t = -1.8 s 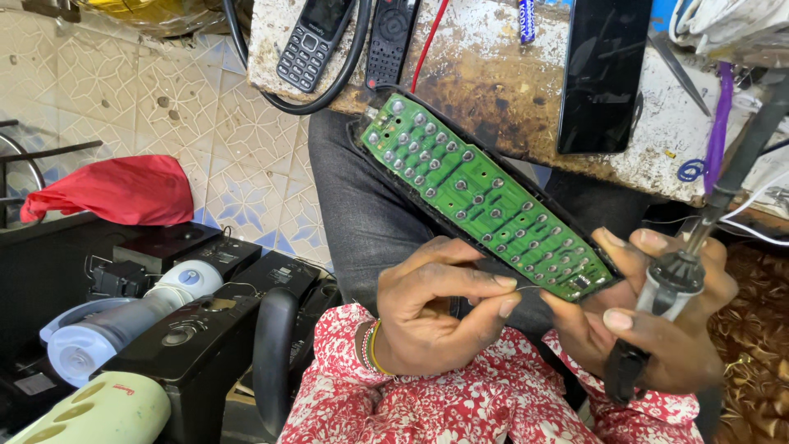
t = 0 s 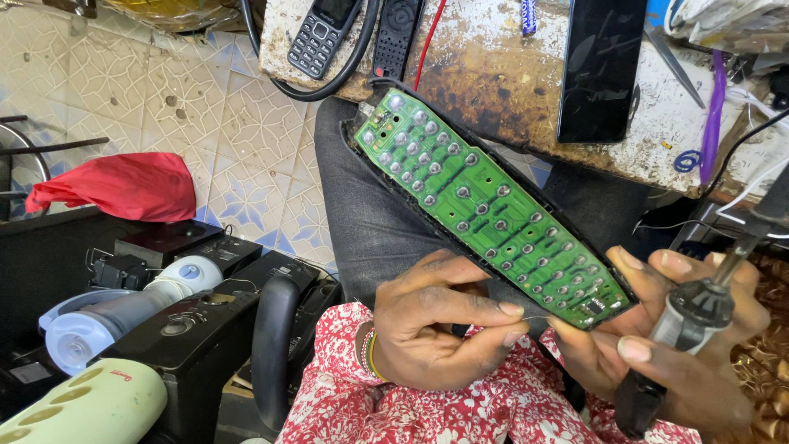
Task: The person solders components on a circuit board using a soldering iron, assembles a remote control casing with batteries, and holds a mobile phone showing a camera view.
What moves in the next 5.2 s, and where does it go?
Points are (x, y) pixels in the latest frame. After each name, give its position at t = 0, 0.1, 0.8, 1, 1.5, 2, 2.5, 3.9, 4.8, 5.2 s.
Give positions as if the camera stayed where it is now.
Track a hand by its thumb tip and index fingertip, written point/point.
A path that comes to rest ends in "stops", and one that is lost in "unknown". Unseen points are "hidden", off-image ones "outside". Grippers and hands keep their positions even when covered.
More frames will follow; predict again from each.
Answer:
opened remote control with green circuit board: (491, 207) (487, 209) (482, 219) (491, 185) (479, 77) (514, 116) (478, 58) stops
soldering iron: (703, 302) (697, 295) (692, 269) (675, 237) (560, 123) (595, 159) (556, 96) (604, 148) (559, 193) (553, 189)
thin solder wire: (533, 318) (530, 319) (531, 323) (527, 293) hidden hidden hidden (499, 132) stops
left hand: (525, 326)/(508, 311) (521, 329)/(507, 312) (521, 332)/(508, 313) (515, 302)/(503, 287) (491, 150)/(485, 137) (456, 118)/(454, 114) (496, 136)/(492, 120) (489, 129)/(485, 125) stops
right hand: (575, 316)/(611, 320) (605, 317)/(588, 298) (561, 319)/(652, 332) (556, 276)/(628, 294) (506, 144)/(530, 158) (536, 182)/(566, 187) (508, 137)/(525, 132) (599, 197)/(594, 177) (569, 226)/(567, 226) (563, 223)/(556, 221)

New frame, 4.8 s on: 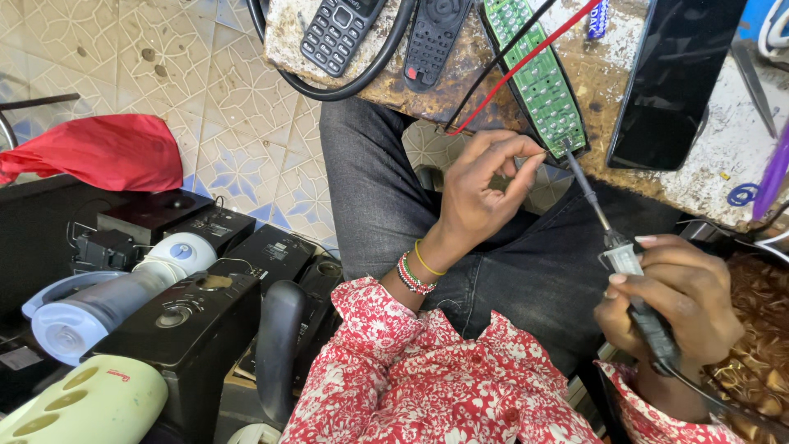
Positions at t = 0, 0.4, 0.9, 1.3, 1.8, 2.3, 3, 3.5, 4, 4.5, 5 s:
thin solder wire: (551, 157) (551, 157) (551, 156) (550, 156) (551, 156) (552, 157) (552, 155) (550, 149) (553, 141) stops
left hand: (536, 158)/(535, 149) (537, 159)/(536, 150) (538, 158)/(537, 151) (538, 159)/(537, 152) (538, 159)/(537, 151) (539, 158)/(537, 151) (537, 157)/(535, 150) (538, 154)/(534, 147) (542, 144)/(534, 144) stops
right hand: (621, 279)/(619, 280) (617, 277)/(610, 275) (617, 271)/(627, 271) (619, 272)/(629, 266) (620, 271)/(630, 264) (627, 283)/(636, 277) (625, 282)/(639, 278) (633, 282)/(644, 279) (627, 281)/(640, 279) (625, 275)/(634, 268) (619, 270)/(627, 262)

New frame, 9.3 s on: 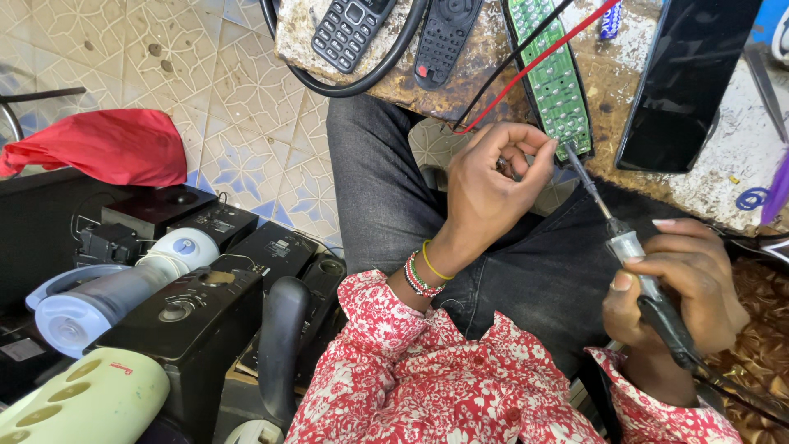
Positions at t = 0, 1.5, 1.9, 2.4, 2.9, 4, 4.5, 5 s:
opened remote control with green circuit board: (549, 70) (549, 70) (549, 70) (549, 70) (549, 70) (589, 146) (573, 436) outside
soldering iron: (616, 227) (616, 234) (614, 228) (615, 232) (615, 232) (678, 189) (760, 427) outside
left hand: (551, 143)/(542, 144) (550, 141)/(543, 141) (550, 142)/(544, 140) (550, 141)/(544, 142) (549, 142)/(543, 142) (584, 211)/(571, 205) outside/(667, 423) outside
right hand: (629, 270)/(638, 263) (629, 275)/(639, 268) (628, 269)/(635, 262) (628, 273)/(638, 266) (631, 272)/(639, 267) (591, 220)/(621, 227) outside/(667, 416) outside

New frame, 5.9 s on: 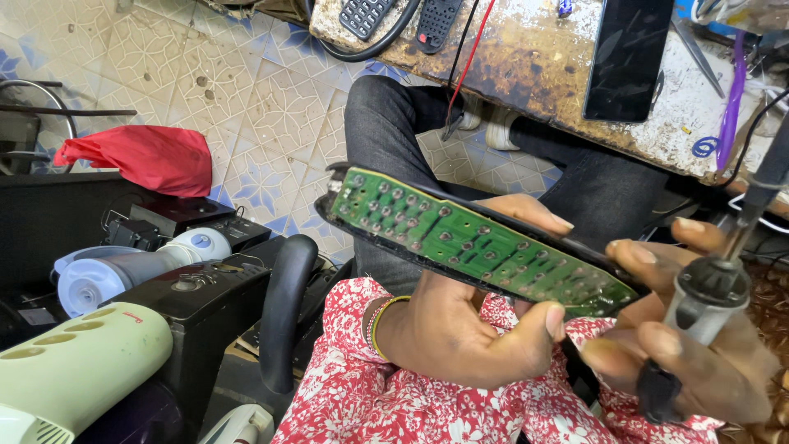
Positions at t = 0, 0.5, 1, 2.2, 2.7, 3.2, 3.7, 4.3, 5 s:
opened remote control with green circuit board: (483, 242) (475, 191) (432, 236) (412, 225) (413, 225) (412, 218) (412, 214) (413, 220) (413, 223)
soldering iron: (715, 281) (689, 216) (712, 246) (631, 298) (632, 298) (645, 304) (642, 308) (633, 304) (633, 305)
left hand: (558, 311)/(558, 228) (554, 261)/(555, 176) (532, 261)/(515, 195) (504, 208)/(490, 166) (507, 208)/(489, 165) (509, 216)/(479, 175) (508, 220)/(484, 182) (510, 221)/(473, 166) (511, 220)/(476, 169)
right hand: (645, 311)/(621, 347) (578, 266)/(661, 260) (646, 334)/(671, 267) (660, 346)/(668, 327) (662, 345)/(668, 329) (677, 355)/(680, 331) (676, 357)/(680, 334) (664, 351)/(668, 333) (665, 351)/(669, 337)

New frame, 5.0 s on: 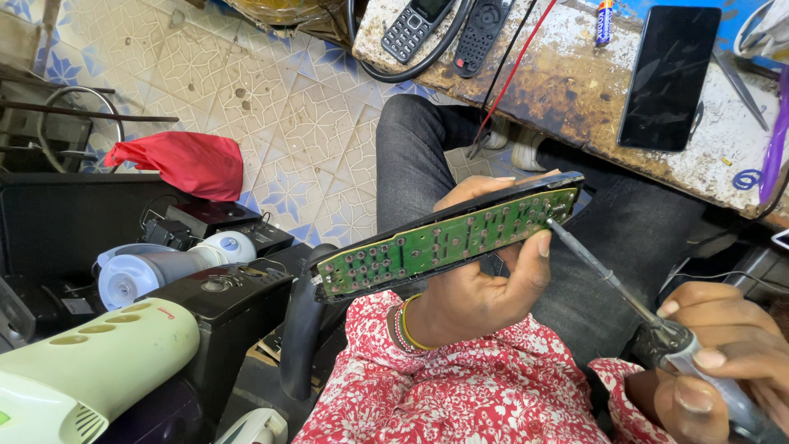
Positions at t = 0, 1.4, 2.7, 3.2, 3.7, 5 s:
opened remote control with green circuit board: (446, 239) (445, 241) (450, 217) (432, 215) (400, 177) (468, 194)
left hand: (545, 242)/(512, 191) (544, 242)/(512, 189) (545, 267)/(526, 219) (527, 261)/(517, 281) (476, 208)/(471, 200) (553, 234)/(540, 205)
right hand: (700, 385)/(705, 371) (710, 395)/(714, 375) outside unknown

